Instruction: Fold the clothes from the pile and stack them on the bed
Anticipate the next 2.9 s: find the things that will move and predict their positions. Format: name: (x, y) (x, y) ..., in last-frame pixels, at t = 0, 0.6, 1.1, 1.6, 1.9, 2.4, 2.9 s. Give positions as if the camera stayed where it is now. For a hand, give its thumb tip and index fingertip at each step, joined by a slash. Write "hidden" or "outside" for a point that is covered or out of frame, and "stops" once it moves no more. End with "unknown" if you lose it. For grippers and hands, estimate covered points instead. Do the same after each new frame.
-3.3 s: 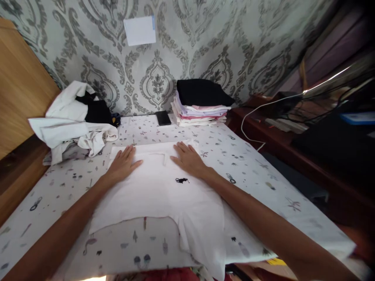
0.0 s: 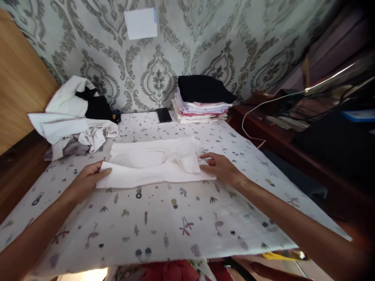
left hand: (114, 169)/(113, 170) (175, 166)/(185, 157) (174, 145)/(172, 147) (173, 144)/(173, 149) (171, 141)/(170, 145) (135, 164)/(133, 166) (121, 163)/(121, 164)
right hand: (199, 164)/(199, 159) (206, 162)/(202, 157) (209, 165)/(204, 156) (209, 165)/(204, 157) (208, 165)/(205, 155) (183, 150)/(172, 145) (180, 145)/(175, 141)

